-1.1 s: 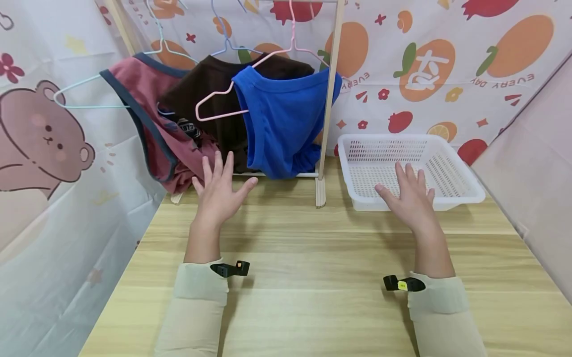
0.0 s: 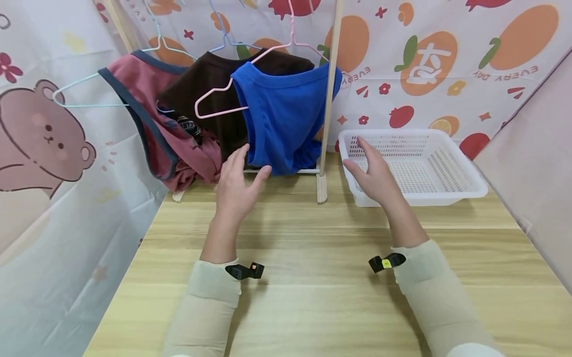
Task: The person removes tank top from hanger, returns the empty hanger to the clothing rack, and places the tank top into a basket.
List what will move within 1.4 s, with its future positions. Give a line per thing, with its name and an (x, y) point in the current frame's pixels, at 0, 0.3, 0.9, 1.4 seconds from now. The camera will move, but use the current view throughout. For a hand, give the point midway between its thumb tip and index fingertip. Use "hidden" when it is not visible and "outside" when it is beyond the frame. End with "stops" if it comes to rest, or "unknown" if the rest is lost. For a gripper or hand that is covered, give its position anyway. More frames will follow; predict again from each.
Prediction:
left hand: (244, 154) (263, 142) (292, 50) (273, 11)
right hand: (337, 147) (323, 116) (318, 90) (311, 95)

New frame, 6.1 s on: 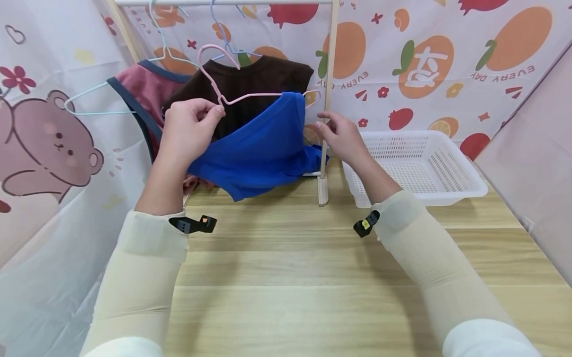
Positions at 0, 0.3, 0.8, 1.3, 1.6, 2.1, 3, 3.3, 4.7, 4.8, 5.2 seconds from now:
blue tank top: (259, 149) (262, 153) (275, 168) (282, 173) (283, 173) (288, 175) (296, 169) (298, 169) (298, 170) (297, 170) (293, 175)
pink hanger: (231, 121) (230, 125) (260, 144) (276, 148) (278, 149) (279, 151) (273, 150) (270, 148) (279, 136) (280, 136) (283, 134)
left hand: (206, 107) (207, 111) (239, 128) (257, 131) (259, 133) (259, 136) (253, 134) (250, 133) (256, 124) (257, 123) (260, 121)
right hand: (301, 117) (305, 112) (311, 123) (316, 137) (318, 141) (326, 140) (351, 135) (358, 133) (338, 146) (333, 148) (314, 157)

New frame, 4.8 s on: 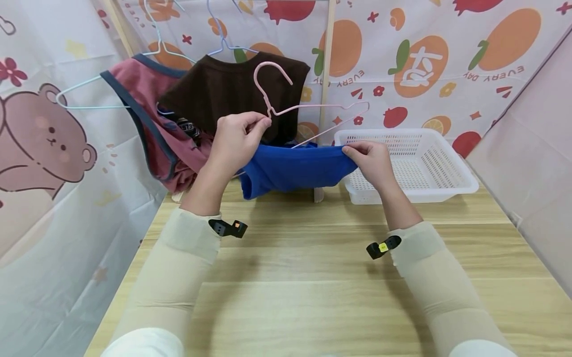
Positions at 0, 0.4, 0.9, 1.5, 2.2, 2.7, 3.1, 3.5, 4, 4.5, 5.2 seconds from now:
blue tank top: (293, 168) (289, 173) (287, 180) (284, 190) (285, 195) (285, 195) (287, 195) (287, 195) (286, 195) (284, 196) (283, 200)
pink hanger: (277, 133) (280, 131) (285, 131) (293, 133) (297, 134) (300, 135) (303, 139) (301, 138) (299, 133) (304, 116) (286, 96)
left hand: (254, 120) (257, 118) (263, 118) (272, 121) (277, 122) (279, 120) (285, 121) (282, 120) (281, 116) (276, 104) (253, 86)
right hand: (330, 145) (311, 155) (296, 166) (268, 161) (259, 162) (263, 162) (265, 162) (266, 162) (266, 164) (263, 169) (261, 188)

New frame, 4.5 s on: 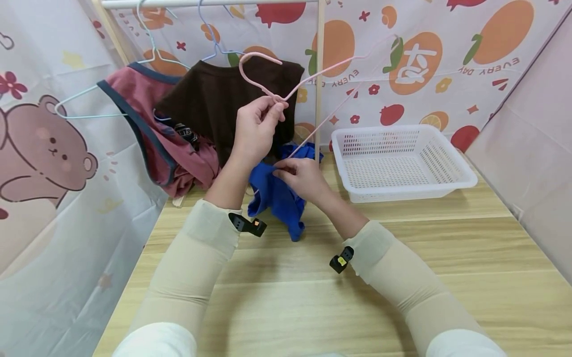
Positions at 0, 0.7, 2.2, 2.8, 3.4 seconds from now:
pink hanger: (297, 116) (277, 97) (238, 104) (249, 93) (270, 67)
left hand: (269, 105) (245, 88) (212, 88) (233, 68) (254, 32)
right hand: (259, 170) (258, 189) (265, 190) (270, 190) (277, 197)

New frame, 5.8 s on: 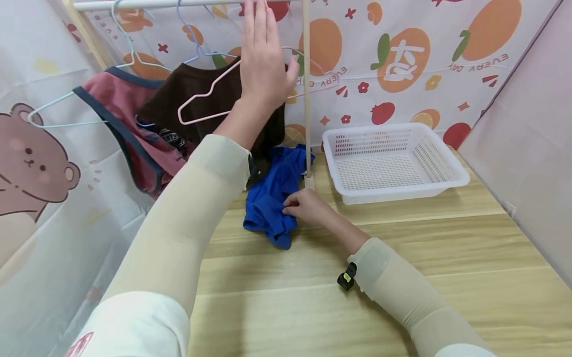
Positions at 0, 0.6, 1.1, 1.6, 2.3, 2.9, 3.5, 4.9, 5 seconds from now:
blue tank top: (275, 198) (276, 201) (280, 199) (282, 196) (285, 196) (285, 195) (287, 185) (294, 186) (294, 187)
left hand: (268, 26) (277, 133) (268, 180) (274, 193) (276, 197) (275, 192) (272, 172) (275, 169) (274, 168)
right hand: (268, 211) (272, 209) (274, 208) (276, 211) (277, 212) (270, 209) (273, 188) (282, 172) (282, 172)

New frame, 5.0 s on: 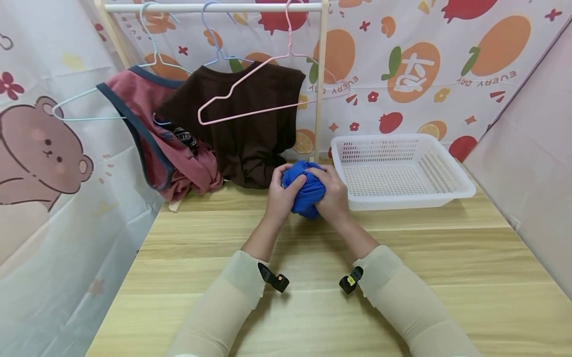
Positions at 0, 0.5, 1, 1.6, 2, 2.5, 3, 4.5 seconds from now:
blue tank top: (304, 189) (303, 191) (307, 197) (309, 197) (307, 191) (303, 187) (311, 191) (352, 164)
left hand: (285, 170) (288, 182) (292, 188) (290, 183) (299, 183) (290, 184) (294, 189) (333, 160)
right hand: (293, 174) (288, 176) (287, 183) (291, 188) (285, 195) (288, 191) (305, 169) (337, 156)

